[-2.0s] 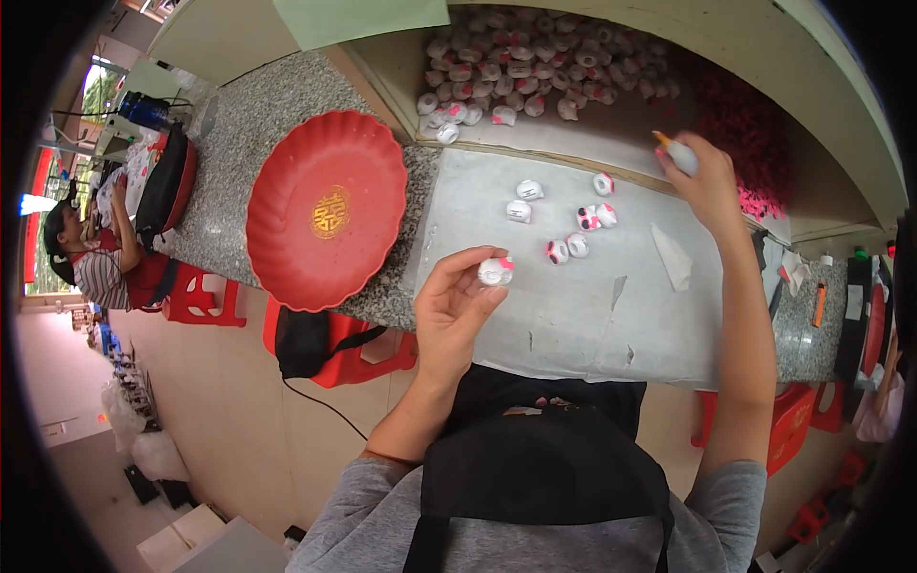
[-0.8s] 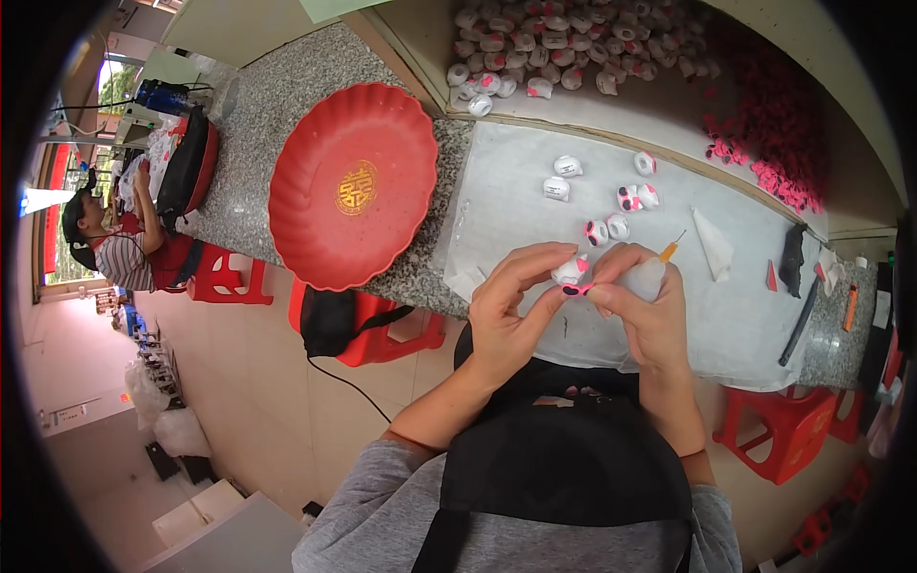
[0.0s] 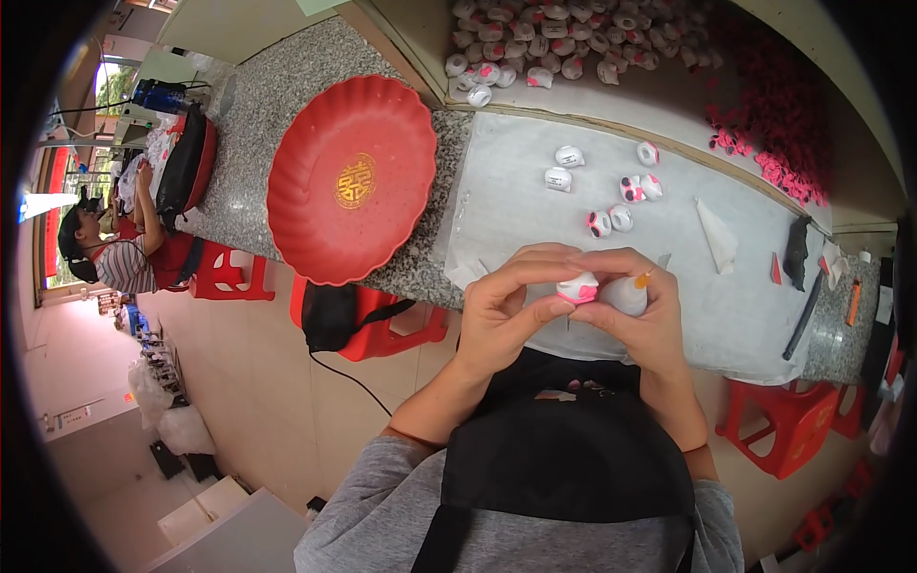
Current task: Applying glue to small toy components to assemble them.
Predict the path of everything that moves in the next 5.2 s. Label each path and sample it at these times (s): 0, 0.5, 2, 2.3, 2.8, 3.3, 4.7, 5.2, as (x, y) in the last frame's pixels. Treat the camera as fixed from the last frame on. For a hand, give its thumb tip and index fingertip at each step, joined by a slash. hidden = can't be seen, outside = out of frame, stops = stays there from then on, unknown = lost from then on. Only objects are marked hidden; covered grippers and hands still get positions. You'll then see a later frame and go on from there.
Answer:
glue bottle with orange nozzle: (628, 294) (636, 293) (769, 502) (804, 494) (798, 494) (803, 481) (681, 277) (687, 350)
white toy cat head: (577, 288) (586, 293) (578, 187) (591, 180) (613, 169) (633, 158) stops
white toy cat head: hidden hidden hidden hidden hidden hidden (548, 224) (562, 267)
left hand: (569, 308)/(574, 272) (573, 313)/(582, 281) (578, 196)/(599, 176) (601, 188)/(622, 170) (661, 216)/(675, 165) (551, 120)/(546, 80) (539, 241)/(539, 191) (556, 290)/(552, 241)
right hand: (575, 315)/(582, 271) (584, 313)/(590, 278) outside outside outside (790, 552)/outside (679, 301)/(685, 260) (647, 388)/(710, 328)

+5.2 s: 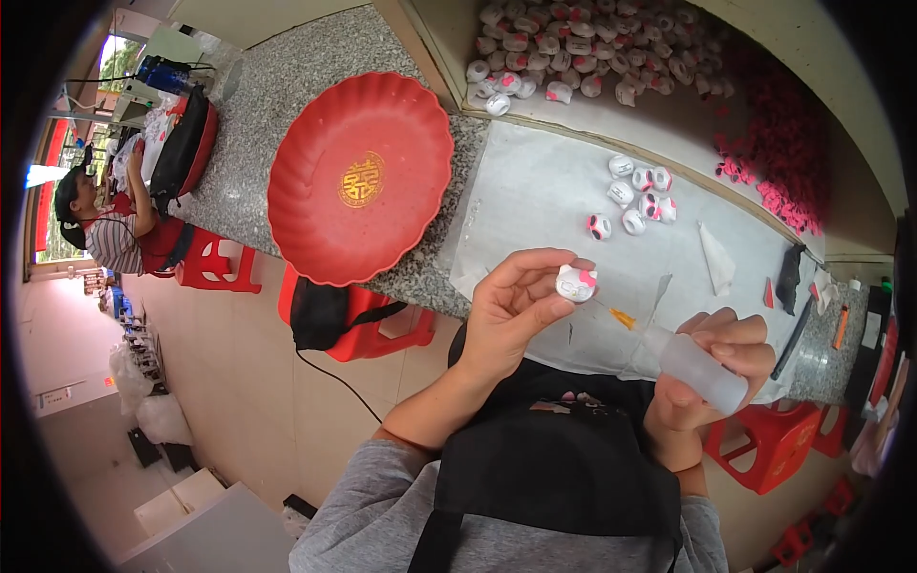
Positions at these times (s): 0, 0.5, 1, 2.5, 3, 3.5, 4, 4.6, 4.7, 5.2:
glue bottle with orange nozzle: (696, 368) (674, 378) (672, 383) (668, 385) (761, 202) (745, 159) (657, 279) (664, 299) (659, 297) (632, 304)
white toy cat head: (576, 282) (586, 291) (582, 289) (588, 293) (542, 255) (563, 261) (574, 274) (586, 284) (587, 284) (568, 286)
pink toy sunglasses: hidden hidden hidden hidden hidden hidden (603, 270) (596, 302) (592, 299) (575, 300)
left hand: (569, 304)/(567, 256) (580, 316)/(578, 265) (576, 315)/(574, 266) (584, 317)/(590, 276) (543, 278)/(535, 230) (557, 286)/(552, 238) (569, 300)/(566, 251) (577, 306)/(580, 275) (578, 307)/(582, 277) (560, 307)/(565, 270)
right hand: (659, 403)/(717, 348) (634, 412)/(697, 365) (634, 408)/(696, 371) (626, 409)/(687, 371) (747, 208)/(752, 182) (738, 169)/(733, 146) (610, 276)/(622, 265) (614, 303)/(623, 295) (611, 300)/(620, 293) (582, 308)/(598, 274)

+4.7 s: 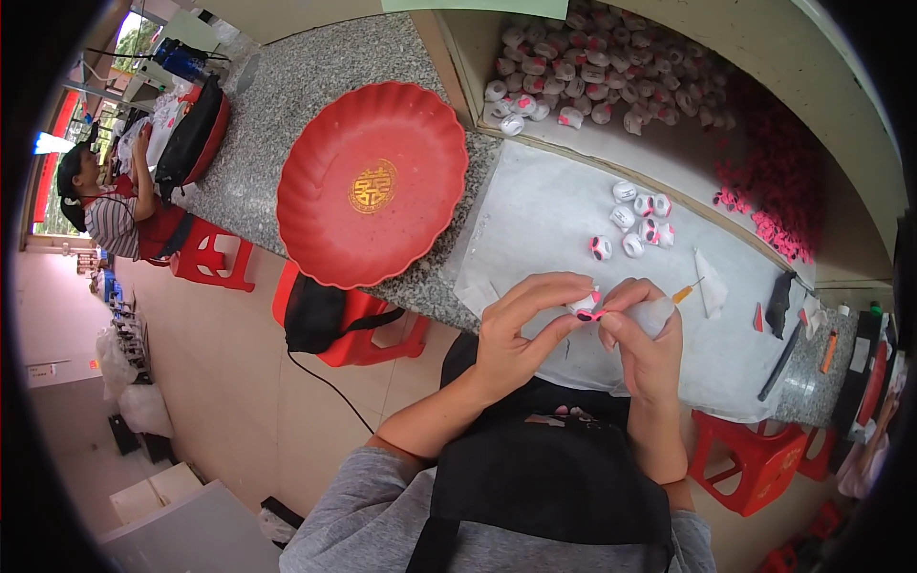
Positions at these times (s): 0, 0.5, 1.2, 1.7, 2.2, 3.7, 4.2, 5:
glue bottle with orange nozzle: (652, 315) (627, 321) (624, 316) (626, 317) (629, 310) (673, 314) (686, 358) (655, 383)
white toy cat head: (585, 301) (567, 302) (573, 313) (575, 306) (579, 307) (605, 197) stops
white toy cat head: hidden hidden hidden hidden hidden (570, 263) (566, 289) (576, 299)
left hand: (575, 323)/(580, 294) (558, 322)/(565, 286) (558, 327)/(570, 300) (562, 324)/(575, 289) (570, 324)/(579, 291) (554, 254)/(564, 245) (566, 308)/(567, 279) (573, 320)/(572, 276)
right hand: (607, 317)/(615, 310) (579, 323)/(596, 291) (572, 332)/(581, 299) (579, 323)/(581, 289) (584, 321)/(586, 291) (671, 329)/(676, 290) (667, 377)/(711, 333) (604, 403)/(667, 372)

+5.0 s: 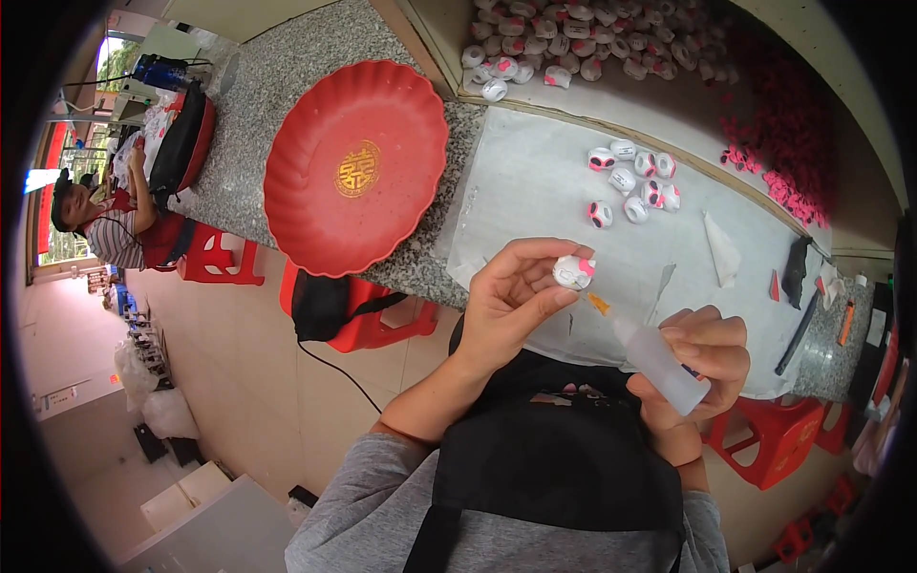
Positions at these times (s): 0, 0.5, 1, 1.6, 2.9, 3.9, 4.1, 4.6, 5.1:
glue bottle with orange nozzle: (662, 365) (663, 368) (654, 368) (649, 367) (743, 126) (673, 280) (655, 286) (638, 287) (626, 299)
white toy cat head: (575, 272) (575, 275) (571, 270) (576, 272) (534, 238) (561, 262) (567, 267) (566, 277) (575, 294)
pink toy sunglasses: hidden hidden hidden hidden hidden (606, 269) (580, 288) (568, 289) (576, 304)
left hand: (572, 295)/(568, 247) (574, 299)/(569, 251) (572, 294)/(568, 246) (574, 297)/(578, 255) (539, 264)/(525, 215) (566, 290)/(557, 241) (566, 289)/(558, 248) (565, 299)/(562, 260) (561, 312)/(569, 279)
right hand: (607, 387)/(674, 354) (619, 388)/(680, 359) (615, 391)/(673, 357) (607, 382)/(668, 353) (731, 130)/(729, 108) (619, 275)/(629, 267) (599, 293)/(611, 284) (583, 293)/(601, 276) (573, 314)/(579, 277)

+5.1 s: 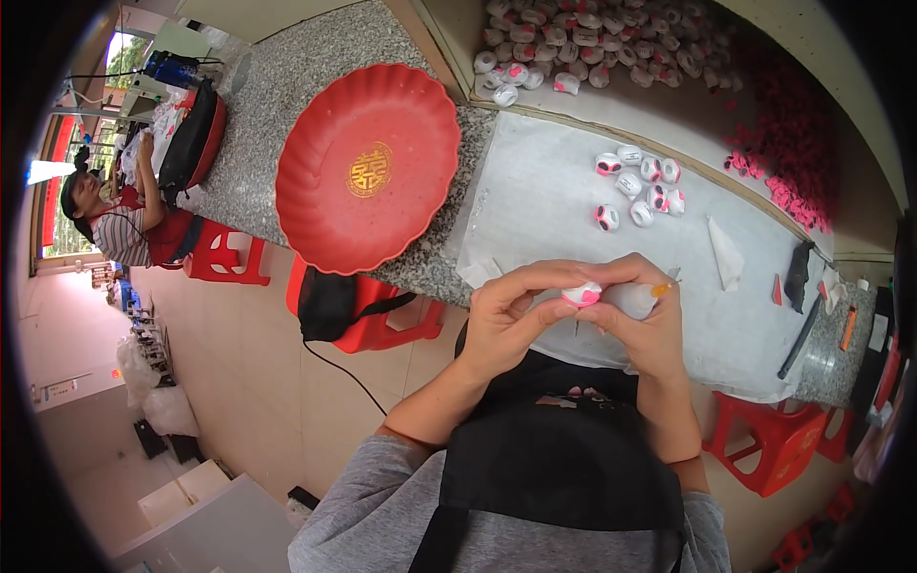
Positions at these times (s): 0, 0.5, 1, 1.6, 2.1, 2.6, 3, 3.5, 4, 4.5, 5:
glue bottle with orange nozzle: (632, 299) (638, 300) (640, 302) (646, 277) (707, 293) (700, 285) (708, 331) (662, 373) stops
white toy cat head: (582, 294) (585, 297) (585, 291) (590, 258) (610, 187) stops
white toy cat head: (566, 83) (566, 83) (566, 83) (566, 83) (568, 136) (567, 202) (564, 265) (567, 271) (569, 278) stops
left hand: (568, 311)/(576, 279) (570, 313)/(583, 283) (570, 310)/(583, 273) (584, 276)/(590, 243) (573, 94)/(570, 69) (566, 206)/(575, 187) (558, 285)/(561, 241) unknown
right hand: (580, 314)/(586, 277) (585, 315)/(590, 276) (588, 308)/(590, 270) (604, 286)/(605, 239) (681, 292)/(701, 240) (692, 306)/(700, 255) (687, 349)/(732, 310) (618, 394)/(684, 362) (615, 396)/(678, 365) stops

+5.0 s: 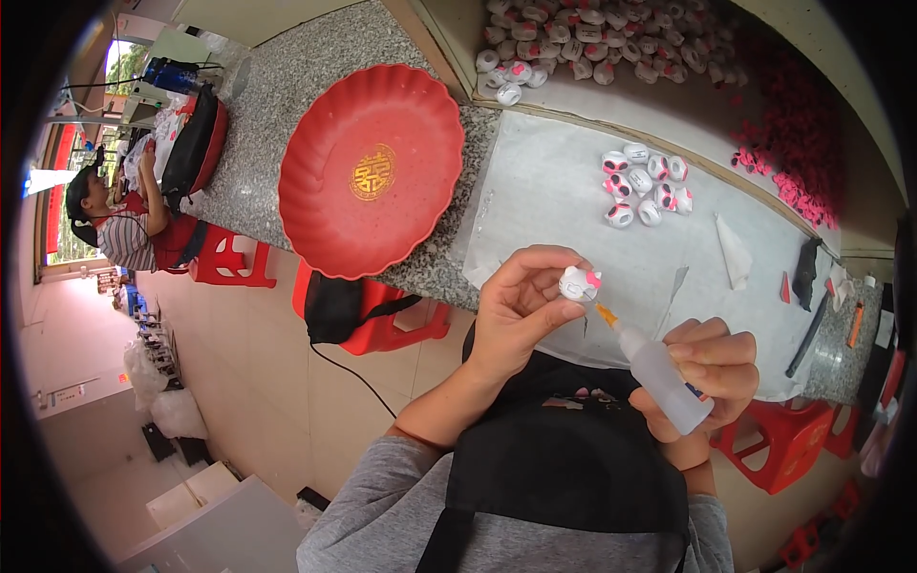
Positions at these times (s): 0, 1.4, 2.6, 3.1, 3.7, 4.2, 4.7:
glue bottle with orange nozzle: (666, 382) (750, 132) (663, 289) (650, 304) (648, 311) (650, 305) (696, 283)
white toy cat head: (579, 284) (555, 256) (581, 273) (583, 284) (596, 310) (597, 294) (584, 196)
pink toy sunglasses: hidden hidden (593, 291) (587, 295) (596, 323) hidden hidden
left hand: (581, 313)/(571, 259) (553, 282)/(535, 235) (578, 294)/(573, 262) (582, 308)/(579, 268) (583, 328)/(588, 303) (584, 312)/(593, 275) (582, 213)/(590, 177)
right hand: (620, 405)/(682, 374) (742, 138)/(746, 120) (611, 296)/(617, 287) (601, 302)/(618, 277) (595, 330)/(605, 292) (600, 314)/(603, 277) (653, 277)/(675, 216)

